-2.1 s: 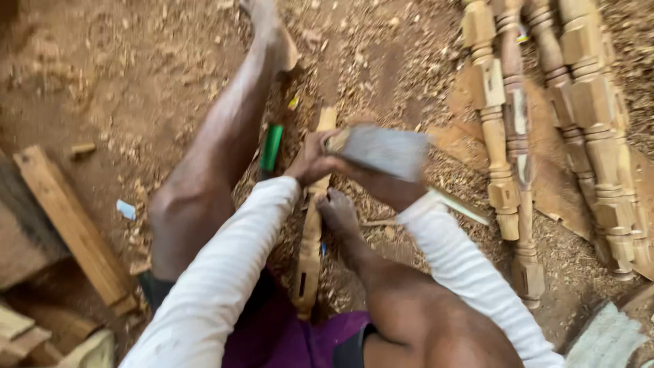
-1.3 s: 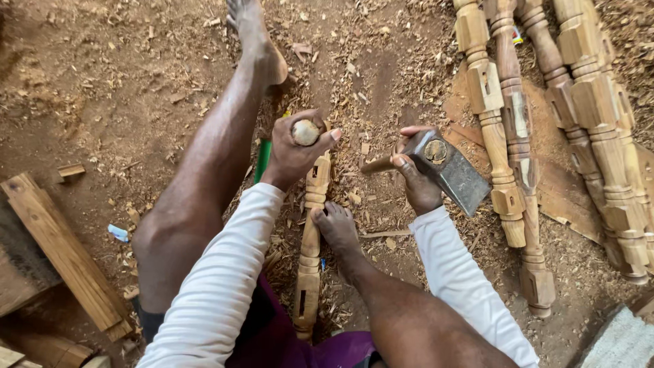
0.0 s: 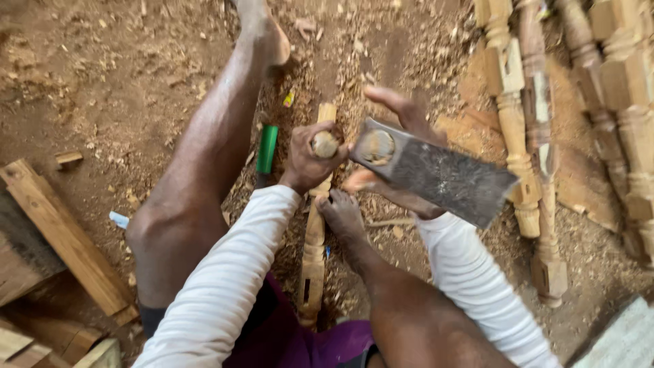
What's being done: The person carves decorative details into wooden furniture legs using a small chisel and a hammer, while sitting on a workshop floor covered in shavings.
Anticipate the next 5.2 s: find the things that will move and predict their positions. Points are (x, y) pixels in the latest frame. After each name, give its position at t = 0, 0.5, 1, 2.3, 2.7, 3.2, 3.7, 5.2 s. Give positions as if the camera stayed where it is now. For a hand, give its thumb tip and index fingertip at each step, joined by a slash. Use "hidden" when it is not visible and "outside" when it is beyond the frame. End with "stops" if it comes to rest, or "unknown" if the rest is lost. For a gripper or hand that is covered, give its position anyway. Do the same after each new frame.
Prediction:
axe-shaped steel hammer: (424, 172) (404, 137) (356, 138) (411, 164) (429, 175) (428, 176) (422, 176) (430, 182)
dark green-handled chisel: (324, 145) hidden hidden (324, 138) (288, 115) (336, 138) (341, 136) (336, 148)
left hand: (347, 143)/(336, 142) (331, 145)/(330, 145) (336, 152)/(336, 146) (348, 152)/(335, 146) (324, 111)/(316, 107) (353, 150)/(344, 129) (359, 151)/(354, 136) (353, 161)/(346, 150)
right hand: (345, 176)/(371, 96) (312, 171)/(323, 117) (306, 166)/(320, 131) (352, 167)/(364, 131) (369, 167)/(384, 139) (369, 165)/(383, 134) (369, 169)/(380, 135) (349, 181)/(382, 119)

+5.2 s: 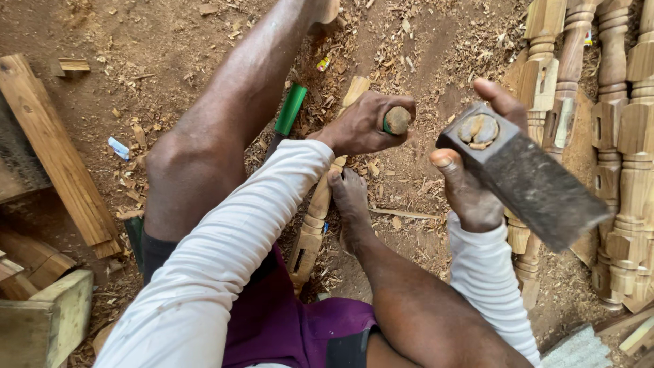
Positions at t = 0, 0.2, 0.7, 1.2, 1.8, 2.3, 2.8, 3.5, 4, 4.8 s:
axe-shaped steel hammer: (516, 172) (486, 156) (428, 144) (457, 157) (504, 164) (498, 164) (496, 164) stops
dark green-handled chisel: (395, 121) (399, 121) (389, 134) (379, 146) (411, 110) (412, 112) (412, 113) (411, 114) (411, 121) (411, 120)
left hand: (410, 139)/(406, 125) (412, 140)/(415, 118) (388, 154)/(403, 108) (394, 149)/(406, 132) (434, 129)/(427, 111) (426, 131)/(419, 123) (426, 132)/(425, 114) (425, 134)/(426, 104) (425, 143)/(429, 110) (424, 142)/(426, 110)
right hand: (426, 151)/(477, 96) (394, 142)/(447, 94) (369, 143)/(392, 117) (391, 144)/(408, 131) (457, 143)/(475, 107) (450, 143)/(469, 108) (448, 147)/(467, 109) (447, 147)/(465, 109) stops

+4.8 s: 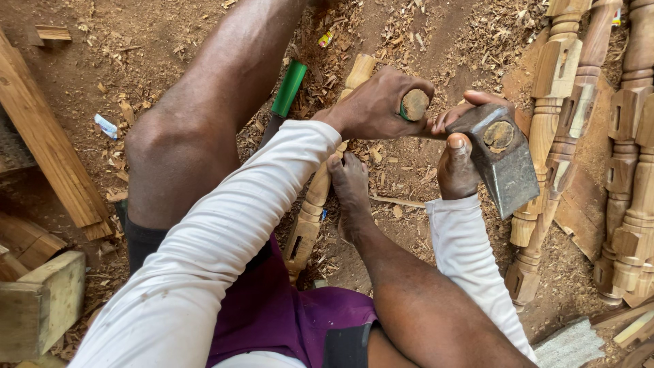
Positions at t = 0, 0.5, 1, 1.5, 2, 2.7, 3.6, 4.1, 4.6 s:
axe-shaped steel hammer: (502, 155) (501, 155) (486, 158) (506, 171) (507, 155) (442, 119) (510, 151) (517, 149) (517, 150)
dark green-handled chisel: (414, 105) (413, 105) (407, 110) (403, 107) (399, 106) hidden (412, 74) (414, 89) (415, 88)
left hand: (427, 130)/(431, 95) (427, 129)/(431, 93) (419, 135)/(425, 104) (414, 131)/(419, 105) (415, 134)/(414, 105) (390, 130)/(416, 87) (438, 104)/(427, 90) (428, 111)/(424, 99) (429, 108)/(428, 92)
right hand: (452, 137)/(473, 99) (455, 136)/(473, 98) (432, 136)/(460, 95) (417, 150)/(485, 82) (403, 134)/(441, 98) (371, 121)/(403, 93) (456, 128)/(471, 87) (463, 130)/(478, 88) (463, 127)/(477, 86)

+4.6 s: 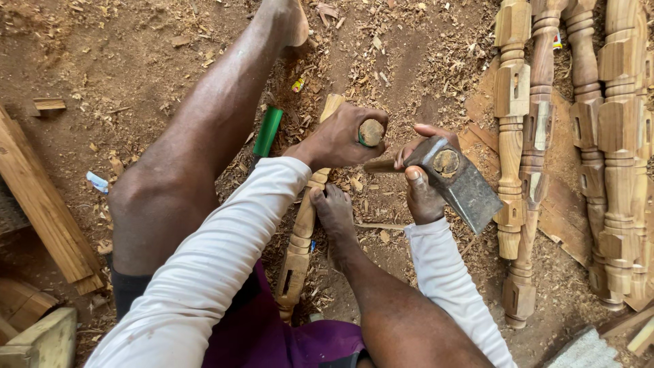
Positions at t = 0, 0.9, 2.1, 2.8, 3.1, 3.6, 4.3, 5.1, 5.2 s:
axe-shaped steel hammer: (459, 182) (398, 148) (466, 201) (465, 192) (461, 193) (401, 198) (456, 184) (467, 189) (466, 187)
dark green-handled chisel: (370, 133) hidden (359, 131) (384, 130) (382, 133) (371, 150) (358, 170) (281, 210) (273, 214)
left hand: (385, 148)/(382, 135) (353, 152)/(362, 118) (370, 156)/(358, 152) (393, 153)/(386, 142) (392, 154)/(382, 142) (358, 171)/(386, 150) (365, 174)/(363, 162) (306, 185)/(285, 180) (297, 186)/(271, 181)
right hand: (407, 169)/(419, 128) (341, 160)/(345, 143) (412, 190)/(426, 143) (412, 182)/(425, 139) (406, 181)/(423, 137) (374, 167)/(407, 122) (399, 165)/(428, 121) (404, 166)/(431, 131) (406, 167)/(431, 131)

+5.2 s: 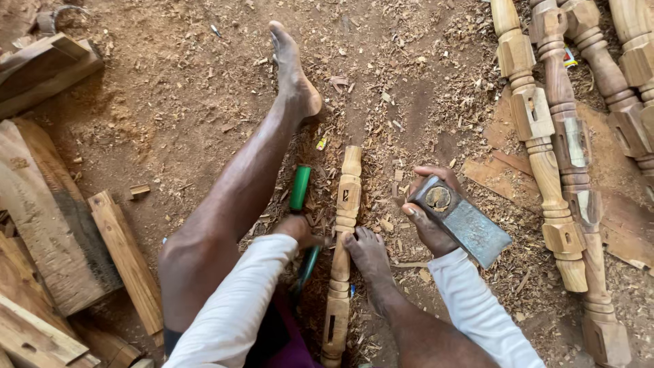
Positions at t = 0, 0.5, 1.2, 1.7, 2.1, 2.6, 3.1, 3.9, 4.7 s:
axe-shaped steel hammer: (458, 217) (462, 219) (446, 218) (446, 218) (442, 219) (438, 219) (437, 219) (382, 179) (427, 183)
bright green-handled chisel: (299, 189) (306, 173) (300, 158) (298, 157) (307, 160) (341, 169) (318, 173) hidden (322, 192)
left hand: (326, 234)/(305, 232) (311, 185)/(301, 172) (360, 168)/(350, 169) (358, 165)/(349, 163) (362, 168)/(353, 168) (387, 186)/(383, 174) (369, 186)/(356, 158) (367, 193)/(369, 178) (367, 196)/(371, 180)
right hand: (397, 205)/(418, 171) (403, 206)/(421, 173) (391, 207)/(410, 174) (391, 208)/(411, 174) (388, 209)/(408, 174) (383, 209)/(404, 175) (383, 210)/(403, 174) (325, 202)/(355, 131) (328, 201)/(342, 167)

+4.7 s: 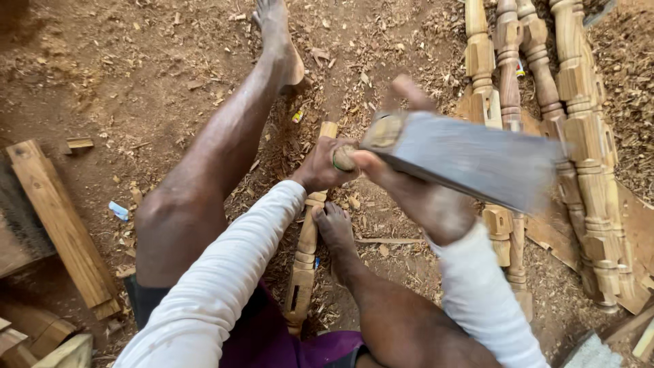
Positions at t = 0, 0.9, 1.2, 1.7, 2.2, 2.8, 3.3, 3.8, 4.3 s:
axe-shaped steel hammer: (460, 156) (413, 194) (441, 181) (447, 177) (445, 181) (440, 178) (428, 158) (379, 136) (378, 127)
bright green-handled chisel: (343, 158) (348, 124) (334, 141) (384, 204) (315, 128) (304, 126) (328, 141) hidden hidden
left hand: (358, 171)/(362, 155) (364, 139)/(355, 137) (359, 150)/(351, 144) (395, 185)/(397, 165) (344, 129)/(334, 134) (332, 130)/(323, 134) (353, 148)/(349, 140) (352, 143)/(356, 131) (355, 148)/(357, 149)
right hand: (354, 167)/(367, 134) (349, 177)/(365, 150) (392, 161)/(406, 138) (405, 169)/(407, 143) (399, 164)/(407, 138) (394, 166)/(404, 139) (340, 152)/(380, 82) (333, 147)/(351, 115) (337, 152)/(343, 140)

